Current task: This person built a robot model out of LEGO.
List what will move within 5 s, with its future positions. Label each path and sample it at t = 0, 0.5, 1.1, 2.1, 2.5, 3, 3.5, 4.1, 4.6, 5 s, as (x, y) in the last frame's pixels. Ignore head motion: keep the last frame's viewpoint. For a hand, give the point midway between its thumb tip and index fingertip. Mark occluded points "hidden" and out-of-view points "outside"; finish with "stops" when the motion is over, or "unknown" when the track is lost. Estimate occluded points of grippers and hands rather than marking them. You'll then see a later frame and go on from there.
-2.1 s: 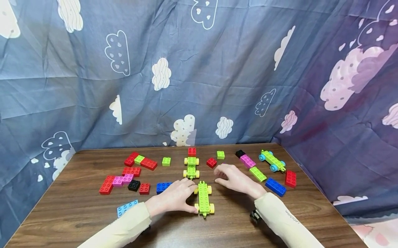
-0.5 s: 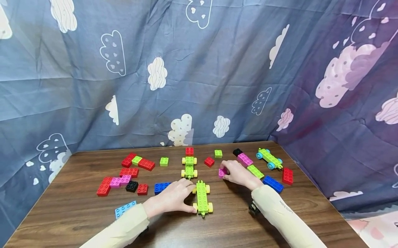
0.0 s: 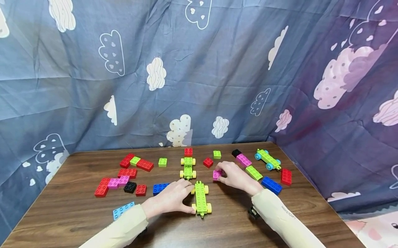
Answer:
small pink square brick: (217, 175) (212, 179) (207, 185) (203, 188) stops
right hand: (223, 175) (218, 181) (212, 186) (208, 189) stops

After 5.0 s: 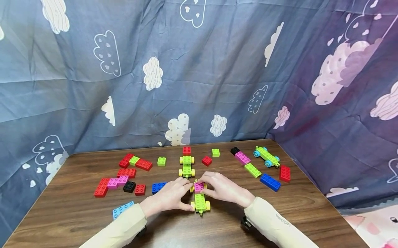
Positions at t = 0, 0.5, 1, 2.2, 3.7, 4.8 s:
long lime green brick: (252, 170) (252, 169) (251, 168) (240, 180) (226, 181) (209, 184)
right hand: (205, 188) (237, 168) (255, 173) (247, 183) (232, 181) (215, 184)

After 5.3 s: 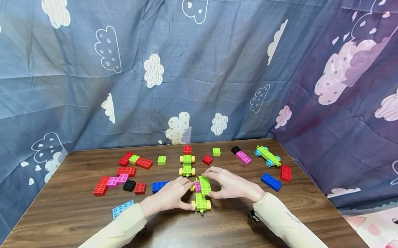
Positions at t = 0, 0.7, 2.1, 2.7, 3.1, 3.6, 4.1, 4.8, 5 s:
small red square brick: (208, 160) (208, 160) (208, 160) (208, 160) (208, 160) (207, 160) (212, 166) (214, 168) (214, 169)
right hand: (211, 185) (209, 185) (207, 186) (206, 186) (210, 175) (214, 164) (218, 169) (221, 169) (222, 170)

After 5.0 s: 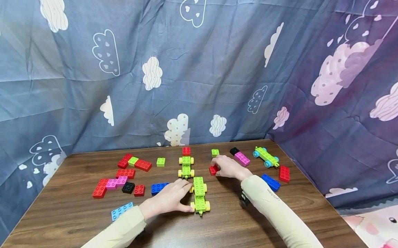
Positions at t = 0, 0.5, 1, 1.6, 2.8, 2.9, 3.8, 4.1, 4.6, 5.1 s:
small red square brick: (213, 170) (215, 173) (213, 173) (209, 172) (199, 177) stops
left hand: (199, 197) (199, 197) (199, 197) (200, 195) (199, 194) (199, 194) (203, 187) stops
right hand: (221, 171) (221, 172) (220, 174) (215, 173) (205, 178) stops

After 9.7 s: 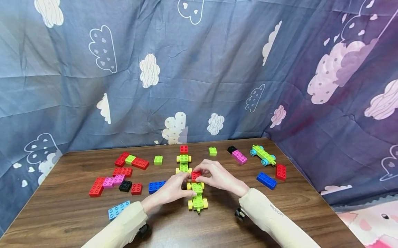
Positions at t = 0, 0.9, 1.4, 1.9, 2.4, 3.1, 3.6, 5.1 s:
lime green car base with yellow wheels: (197, 196) (198, 196) (203, 195) (208, 189) (210, 184) (211, 178) (211, 174) (210, 168)
long lime green brick: (197, 185) (198, 185) (204, 184) (209, 178) (211, 173) (211, 167) (211, 164) (210, 159)
small red square brick: (196, 176) (197, 177) (204, 175) (209, 170) (211, 165) (211, 160) (210, 157) (209, 151)
left hand: (201, 185) (199, 196) (204, 194) (208, 190) (210, 185) (211, 179) (211, 177) (204, 170)
right hand: (201, 176) (207, 177) (214, 175) (219, 170) (221, 167) (225, 165) (236, 169) (277, 168)

